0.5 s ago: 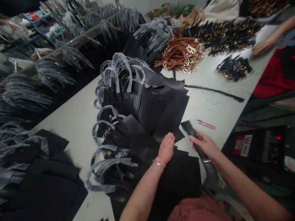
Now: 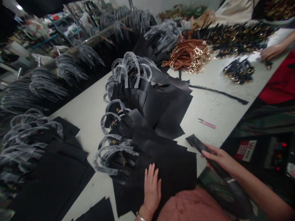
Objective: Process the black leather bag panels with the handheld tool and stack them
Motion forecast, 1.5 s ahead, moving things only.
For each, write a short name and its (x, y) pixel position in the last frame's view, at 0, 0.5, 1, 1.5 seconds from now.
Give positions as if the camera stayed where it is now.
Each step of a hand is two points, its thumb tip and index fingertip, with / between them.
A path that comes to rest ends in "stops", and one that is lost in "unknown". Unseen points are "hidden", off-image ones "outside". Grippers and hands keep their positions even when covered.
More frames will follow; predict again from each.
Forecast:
black handheld tool with flat nozzle: (226, 177) (211, 162) (210, 168) (168, 172)
left hand: (157, 179)/(159, 169) (157, 186)/(158, 174) (158, 187)/(158, 175) (158, 188)/(157, 176)
right hand: (201, 151)/(198, 144) (188, 137)/(188, 138) (186, 149)/(186, 139) (147, 165)/(148, 152)

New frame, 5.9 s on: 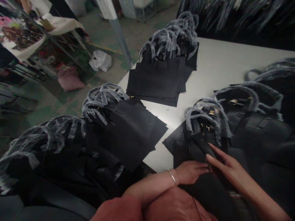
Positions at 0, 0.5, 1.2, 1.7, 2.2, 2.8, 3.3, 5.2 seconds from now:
black handheld tool with flat nozzle: hidden (239, 217) outside outside outside outside outside outside
black leather bag panel with wrapped handle: (217, 178) (212, 177) outside (232, 195) (228, 193) (230, 197) (230, 198) (241, 187)
left hand: (200, 175)/(208, 171) (184, 148)/(181, 145) outside (233, 195)/(239, 193) (228, 195)/(235, 191) (230, 192)/(234, 190) (229, 176)/(223, 171) (263, 212)/(250, 207)

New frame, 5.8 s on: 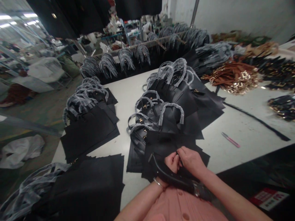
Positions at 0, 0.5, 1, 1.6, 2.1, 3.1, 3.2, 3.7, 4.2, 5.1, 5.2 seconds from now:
black handheld tool with flat nozzle: (183, 184) (183, 184) (183, 184) (183, 184) (183, 184) (183, 184) (183, 184) (204, 185) (216, 187) (197, 163) (194, 160)
right hand: (181, 155)/(180, 157) (181, 147)/(180, 149) (181, 156)/(179, 156) (180, 151)/(178, 153) (181, 155)/(178, 156) (179, 146)/(179, 152) (183, 148)/(179, 153) (189, 167)/(185, 155) (203, 169)/(198, 164) (185, 150)/(184, 147) (182, 148)/(181, 145)

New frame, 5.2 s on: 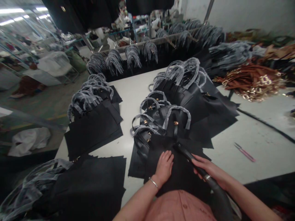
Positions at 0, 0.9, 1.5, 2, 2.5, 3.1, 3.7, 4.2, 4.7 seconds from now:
black handheld tool with flat nozzle: (204, 174) (187, 174) hidden hidden (195, 174) (195, 166) (205, 183) (194, 189) (195, 196)
black leather bag panel with wrapped handle: (176, 163) (177, 169) (177, 164) (170, 152) (95, 128) (88, 138) stops
left hand: (172, 162)/(176, 155) (173, 168)/(179, 163) (160, 144)/(155, 134) (150, 138)/(149, 130) (66, 113)/(54, 110) (161, 179)/(163, 169) (160, 183)/(165, 177) (164, 191)/(166, 182) (166, 193)/(168, 187)
right hand: (190, 158)/(188, 154) (174, 158)/(174, 148) unknown

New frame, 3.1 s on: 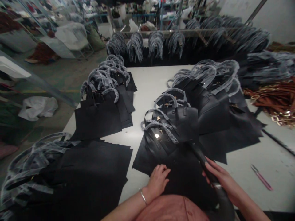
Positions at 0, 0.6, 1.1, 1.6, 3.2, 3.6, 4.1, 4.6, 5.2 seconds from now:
black handheld tool with flat nozzle: (213, 180) (223, 201) (210, 202) (209, 209) outside (198, 205) (188, 195) (191, 199) (178, 202)
left hand: (167, 180)/(171, 171) (165, 183)/(171, 179) (168, 192)/(171, 184) (169, 194)/(172, 190) (161, 163)/(163, 165) (159, 185)/(161, 182) (158, 184)/(161, 181) (158, 186)/(161, 182) (162, 201)/(163, 196)
right hand: (202, 162)/(201, 157) (208, 182)/(202, 172) (193, 183)/(189, 171) (193, 193)/(189, 179) (191, 202)/(187, 189) (183, 188)/(179, 180) (177, 178)/(175, 168) (177, 183)/(176, 171) (163, 190)/(161, 178)

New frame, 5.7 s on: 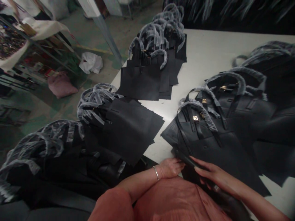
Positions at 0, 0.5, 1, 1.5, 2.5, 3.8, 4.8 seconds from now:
black handheld tool with flat nozzle: (210, 183) (217, 178) (224, 200) (214, 197) (198, 179) (263, 214) outside
black leather bag panel with wrapped handle: (224, 163) (224, 163) (224, 163) (224, 163) (221, 166) (230, 166) (234, 171)
left hand: (181, 169)/(184, 167) (178, 165)/(184, 164) (176, 150)/(174, 148) (175, 148)/(173, 150) (182, 140)/(184, 135) (207, 137)/(203, 141) (215, 163)/(210, 158)
right hand: (195, 167)/(191, 158) (204, 162)/(201, 150) (210, 179)/(205, 165) (198, 177)/(195, 164) (188, 165)/(185, 155) (254, 187)/(236, 170) (267, 200)/(246, 179)

